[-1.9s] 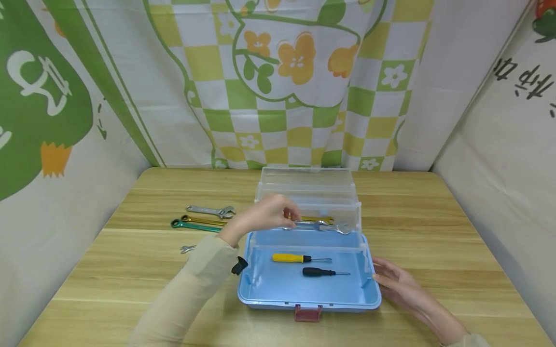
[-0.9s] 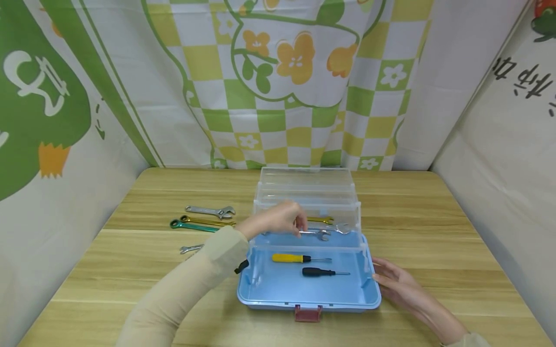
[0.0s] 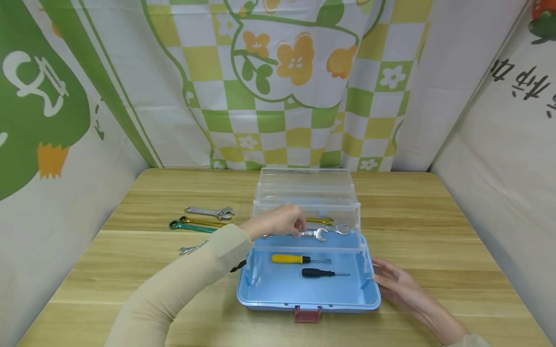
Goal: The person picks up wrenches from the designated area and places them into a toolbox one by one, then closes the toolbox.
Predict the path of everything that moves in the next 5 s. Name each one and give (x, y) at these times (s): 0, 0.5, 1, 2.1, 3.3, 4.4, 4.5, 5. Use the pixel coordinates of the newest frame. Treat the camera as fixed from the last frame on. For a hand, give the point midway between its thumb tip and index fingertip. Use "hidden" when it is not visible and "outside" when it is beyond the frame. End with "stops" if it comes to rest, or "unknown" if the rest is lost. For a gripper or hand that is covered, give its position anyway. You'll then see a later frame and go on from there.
small silver open-end wrench: (193, 249) (193, 249) (193, 249) (193, 249) (193, 249) (193, 249) (193, 249) (206, 246)
left hand: (295, 234) (296, 234) (295, 234) (285, 226) (232, 231) (203, 242) stops

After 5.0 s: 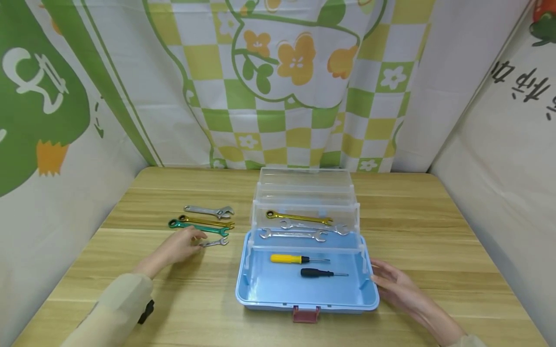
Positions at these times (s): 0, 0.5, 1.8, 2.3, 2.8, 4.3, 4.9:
small silver open-end wrench: (205, 245) (206, 245) (208, 247) (208, 247) (210, 244) (225, 235) (245, 227)
left hand: (199, 241) (200, 244) (198, 248) (199, 248) (199, 247) (209, 239) (220, 234)

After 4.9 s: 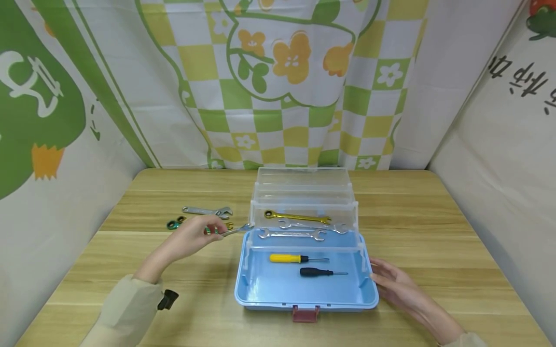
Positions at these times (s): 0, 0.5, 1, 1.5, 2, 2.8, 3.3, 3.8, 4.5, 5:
small silver open-end wrench: (230, 232) (247, 226) (267, 222) (291, 224) (302, 233) (306, 241) stops
left hand: (218, 235) (236, 227) (257, 223) (278, 225) (291, 234) (294, 241) (297, 243) (298, 243) stops

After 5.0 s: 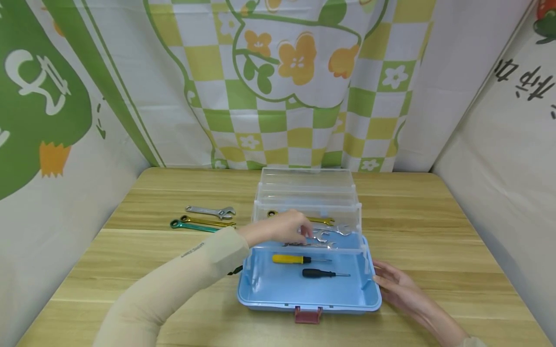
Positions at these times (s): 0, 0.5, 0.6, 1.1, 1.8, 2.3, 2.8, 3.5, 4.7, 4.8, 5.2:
left hand: (301, 239) (293, 237) (291, 237) (277, 232) (240, 222) (224, 223) (216, 229) (205, 228) stops

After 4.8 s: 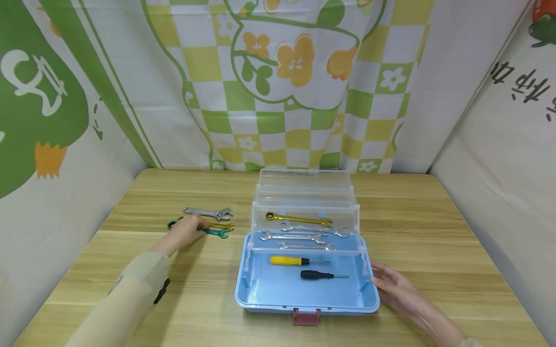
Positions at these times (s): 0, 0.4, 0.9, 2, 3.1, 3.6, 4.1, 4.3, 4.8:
green combination wrench: (199, 229) (200, 230) (199, 231) (200, 234) (209, 225) (216, 213) (229, 205) (236, 202) (255, 197)
left hand: (202, 230) (203, 230) (201, 233) (196, 235) (204, 227) (212, 217) (226, 209) (233, 206) (253, 199)

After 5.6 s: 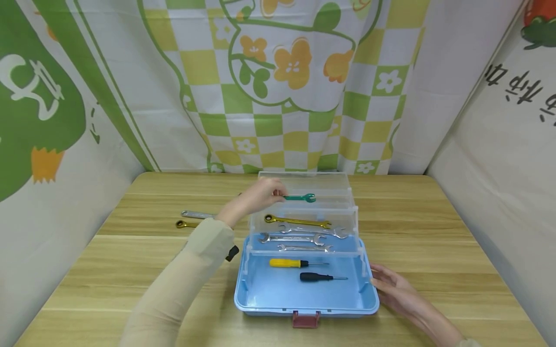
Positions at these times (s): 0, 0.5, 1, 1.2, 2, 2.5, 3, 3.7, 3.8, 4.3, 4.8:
green combination wrench: (281, 198) (287, 198) (289, 199) (291, 199) (297, 202) stops
left hand: (279, 199) (289, 200) (290, 200) (292, 200) (298, 203) (297, 201) (297, 201) (295, 204) (296, 204) (294, 199) (278, 198)

